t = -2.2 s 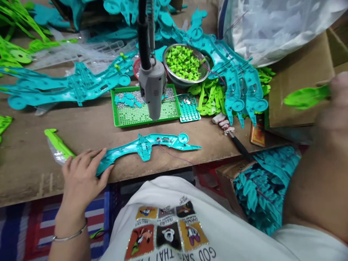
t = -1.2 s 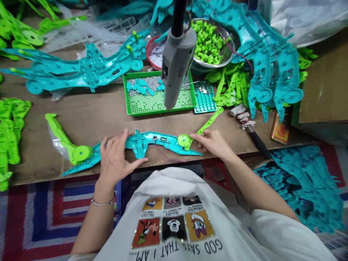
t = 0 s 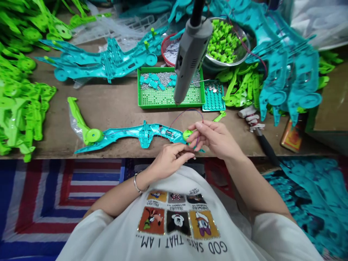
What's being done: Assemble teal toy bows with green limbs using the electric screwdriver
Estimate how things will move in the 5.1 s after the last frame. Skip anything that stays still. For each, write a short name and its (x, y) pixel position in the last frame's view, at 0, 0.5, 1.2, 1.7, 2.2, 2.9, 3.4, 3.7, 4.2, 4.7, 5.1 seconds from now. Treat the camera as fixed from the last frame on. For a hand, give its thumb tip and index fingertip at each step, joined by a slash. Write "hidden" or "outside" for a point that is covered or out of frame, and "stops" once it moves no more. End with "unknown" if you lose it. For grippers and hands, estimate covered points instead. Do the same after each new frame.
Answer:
green bow limb inner half: (216, 120) (216, 120) (204, 127) (203, 133) (202, 134) (202, 134) (202, 135) (202, 134) (214, 127) (210, 128) (210, 127)
left hand: (195, 155)/(195, 155) (199, 137)/(196, 139) (208, 149)/(203, 132) (206, 155)/(202, 138) (206, 156)/(201, 140) (204, 156)/(204, 135) (203, 158)/(200, 141) (205, 158)/(200, 143) (205, 140)/(202, 132) (204, 145)/(205, 134) (203, 146)/(204, 132)
right hand: (194, 122)/(187, 128) (199, 142)/(194, 144) (205, 128)/(207, 127) (204, 131)/(203, 131) (205, 132)/(203, 133) (208, 131)/(201, 134) (204, 134)/(201, 133) (204, 134)/(200, 133) (207, 139)/(200, 137) (213, 137)/(212, 136) (212, 128)/(213, 129)

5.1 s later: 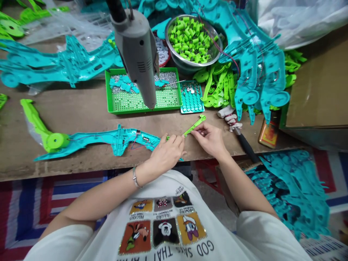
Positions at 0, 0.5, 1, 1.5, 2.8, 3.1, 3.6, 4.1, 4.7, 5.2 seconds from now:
green bow limb inner half: (189, 131) (188, 130) (189, 128) (189, 128) (189, 127) (189, 127) (181, 137) stops
left hand: (184, 151)/(184, 136) (185, 153)/(184, 136) (184, 150)/(183, 144) (185, 149)/(184, 142) (184, 148)/(185, 142) (185, 151)/(185, 142) (182, 158)/(171, 151) (179, 146)/(175, 148) (172, 144)/(171, 145) (168, 141)/(169, 144)
right hand: (191, 131)/(193, 132) (188, 131)/(189, 133) (194, 128)/(197, 126) (196, 125)/(195, 123) (198, 126)/(193, 126) (196, 129)/(192, 129) (185, 137)/(177, 136) (180, 135)/(177, 136) stops

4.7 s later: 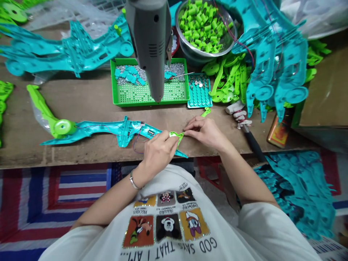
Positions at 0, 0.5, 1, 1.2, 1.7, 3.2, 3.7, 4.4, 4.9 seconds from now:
green bow limb inner half: (185, 133) (184, 132) (183, 134) (184, 132) (186, 131) (187, 126) stops
left hand: (177, 139)/(176, 140) (173, 136)/(174, 139) (174, 137)/(174, 141) (174, 138)/(174, 141) (169, 142)/(171, 143) (159, 137)/(160, 141) (150, 134)/(151, 137) (150, 132)/(153, 133) (154, 131)/(155, 130)
right hand: (184, 132)/(183, 132) (185, 132)/(185, 132) (186, 134)/(182, 136) (182, 135)/(183, 136) (181, 137)/(175, 139) (167, 146)/(164, 144) (166, 144)/(159, 138) stops

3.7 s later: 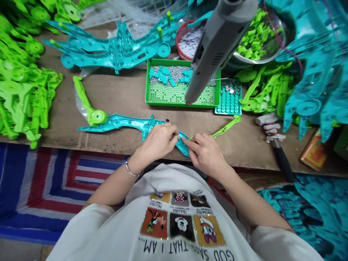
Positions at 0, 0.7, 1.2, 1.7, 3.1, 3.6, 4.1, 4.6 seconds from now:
green bow limb inner half: (217, 133) (217, 134) (218, 132) (222, 132) (214, 138) (214, 138) (213, 139) (210, 138)
translucent plastic blade: hidden hidden hidden hidden hidden (201, 145) (241, 139) (223, 139)
left hand: (175, 135)/(176, 137) (175, 133)/(177, 134) (178, 132)/(179, 131) (177, 134)/(178, 137) (179, 123)/(181, 120) (216, 155)/(212, 149) (206, 166)/(209, 137) (203, 164)/(203, 137)

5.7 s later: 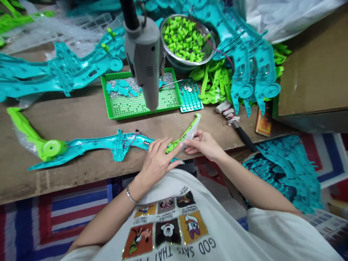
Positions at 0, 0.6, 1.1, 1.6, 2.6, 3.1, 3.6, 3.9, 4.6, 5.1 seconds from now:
green bow limb cover: hidden hidden hidden hidden hidden hidden (185, 138) (171, 133) (190, 136) (187, 132)
left hand: (181, 161)/(182, 144) (181, 161)/(182, 145) (180, 161)/(182, 145) (180, 160)/(181, 145) (179, 162)/(166, 136) (154, 151)/(146, 137) (165, 146)/(184, 142) (165, 161)/(171, 145) (179, 152)/(185, 146) (178, 147)/(183, 137)
right hand: (181, 142)/(189, 138) (195, 116)/(204, 114) (198, 116)/(202, 115) (194, 116)/(202, 116) unknown

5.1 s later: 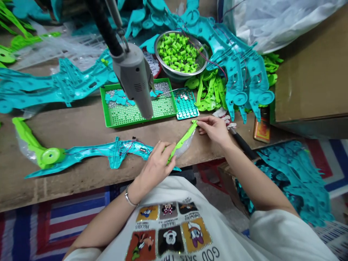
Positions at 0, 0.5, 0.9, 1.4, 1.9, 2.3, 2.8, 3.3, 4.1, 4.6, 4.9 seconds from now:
teal toy bow body: (117, 152) (117, 152) (117, 152) (117, 152) (117, 152) (117, 152) (117, 152) (117, 152) (117, 152) (117, 152) (104, 146)
green bow limb cover: (182, 140) (182, 141) (181, 142) (183, 140) (183, 139) (175, 146) (176, 148) (175, 149) (176, 147) (169, 147) (168, 145)
left hand: (173, 155)/(178, 145) (176, 155)/(179, 145) (175, 156)/(178, 146) (176, 159)/(180, 144) (175, 159)/(180, 144) (176, 159)/(179, 144) (171, 150)/(166, 135) (172, 150)/(169, 134) (147, 166)/(154, 156) (143, 168)/(148, 150) (144, 167)/(126, 150)
right hand: (194, 122)/(197, 122) (192, 120)/(196, 121) (190, 122)/(196, 122) (190, 122)/(195, 122) (191, 122)/(196, 123) (170, 128)/(169, 128) (167, 128)/(169, 128) (167, 128)/(170, 128) (167, 127)/(169, 128) (162, 126)/(164, 128) (138, 142)/(143, 142)

